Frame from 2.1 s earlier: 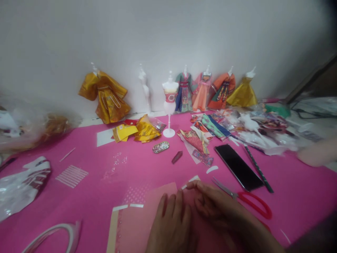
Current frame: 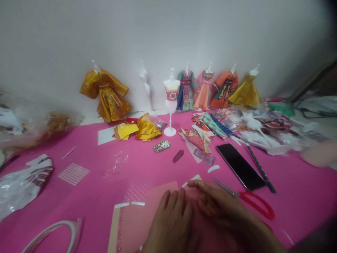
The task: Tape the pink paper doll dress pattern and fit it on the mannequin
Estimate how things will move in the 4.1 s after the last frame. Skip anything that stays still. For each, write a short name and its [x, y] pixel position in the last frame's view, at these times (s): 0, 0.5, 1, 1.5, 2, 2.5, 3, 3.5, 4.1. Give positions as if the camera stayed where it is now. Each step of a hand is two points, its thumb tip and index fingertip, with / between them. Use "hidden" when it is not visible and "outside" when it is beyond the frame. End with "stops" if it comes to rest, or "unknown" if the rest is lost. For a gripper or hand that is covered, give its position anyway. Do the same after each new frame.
left hand: [198, 231]/[189, 206] [198, 227]/[192, 202] [199, 228]/[191, 200] [200, 227]/[193, 194] [197, 225]/[189, 202] [194, 223]/[188, 203] [197, 223]/[189, 206] [199, 225]/[189, 212] [142, 243]/[141, 243]
right hand: [195, 180]/[189, 189] [198, 182]/[192, 190] [201, 180]/[191, 185] [195, 190]/[188, 192] [197, 192]/[189, 186] [195, 194]/[189, 198] [197, 193]/[187, 188] [198, 193]/[189, 187] [197, 194]/[191, 188]

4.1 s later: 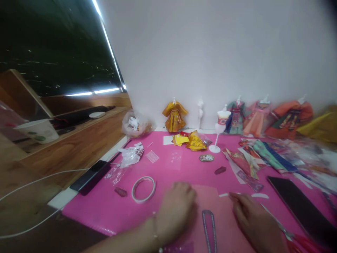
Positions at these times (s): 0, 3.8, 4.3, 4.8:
white tape roll: [144, 189] outside outside outside

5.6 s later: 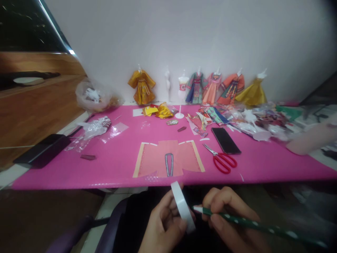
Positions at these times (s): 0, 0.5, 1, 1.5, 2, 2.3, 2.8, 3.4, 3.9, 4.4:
white tape roll: [183, 207] [181, 205] [184, 210] [184, 211] [185, 211] [185, 210] [186, 211] stops
green polka-dot pen knife: [255, 225] [253, 226] [253, 235] [254, 237] [255, 237] [255, 237] [257, 237] [258, 236] stops
left hand: [190, 218]/[185, 186] [191, 224]/[186, 186] [197, 227]/[193, 195] [198, 231]/[194, 197] [200, 230]/[195, 196] [201, 233]/[196, 199] [200, 233]/[197, 199] [206, 239]/[199, 204] [203, 236]/[198, 199] [204, 237]/[197, 197]
right hand: [211, 210]/[215, 222] [208, 214]/[212, 227] [201, 220]/[212, 234] [201, 222]/[213, 237] [202, 220]/[214, 238] [200, 220]/[212, 237] [200, 221]/[213, 238] [201, 221]/[213, 235] stops

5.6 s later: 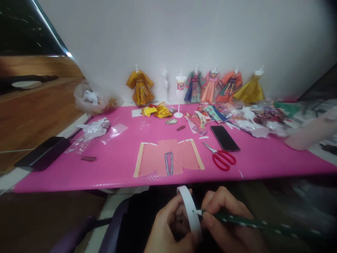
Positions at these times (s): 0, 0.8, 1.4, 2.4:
left hand: [203, 237]/[199, 200] [203, 243]/[202, 206] [201, 242]/[202, 206] [201, 245]/[201, 206]
right hand: [203, 212]/[212, 227] [204, 213]/[213, 224] [203, 214]/[213, 225] [202, 210]/[211, 220]

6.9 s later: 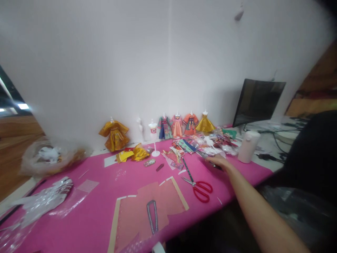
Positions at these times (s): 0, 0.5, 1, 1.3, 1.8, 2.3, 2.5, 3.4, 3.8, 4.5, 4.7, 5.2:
black smartphone: [214, 163] [213, 167] [212, 172] stops

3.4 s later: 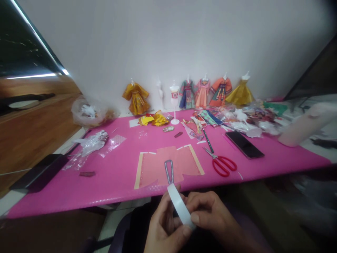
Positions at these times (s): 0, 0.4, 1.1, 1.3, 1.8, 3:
white tape roll: [180, 206] [176, 202] [175, 199] [175, 199] [175, 202] [168, 200]
left hand: [190, 227]/[182, 192] [188, 220]/[177, 185] [192, 214]/[184, 194] [187, 217]/[182, 192] [183, 211]/[182, 203] [172, 207]/[174, 199]
right hand: [189, 220]/[184, 220] [189, 215]/[196, 213] [188, 210]/[196, 219] [187, 213]/[196, 222] [188, 216]/[199, 224] [222, 165]/[221, 160]

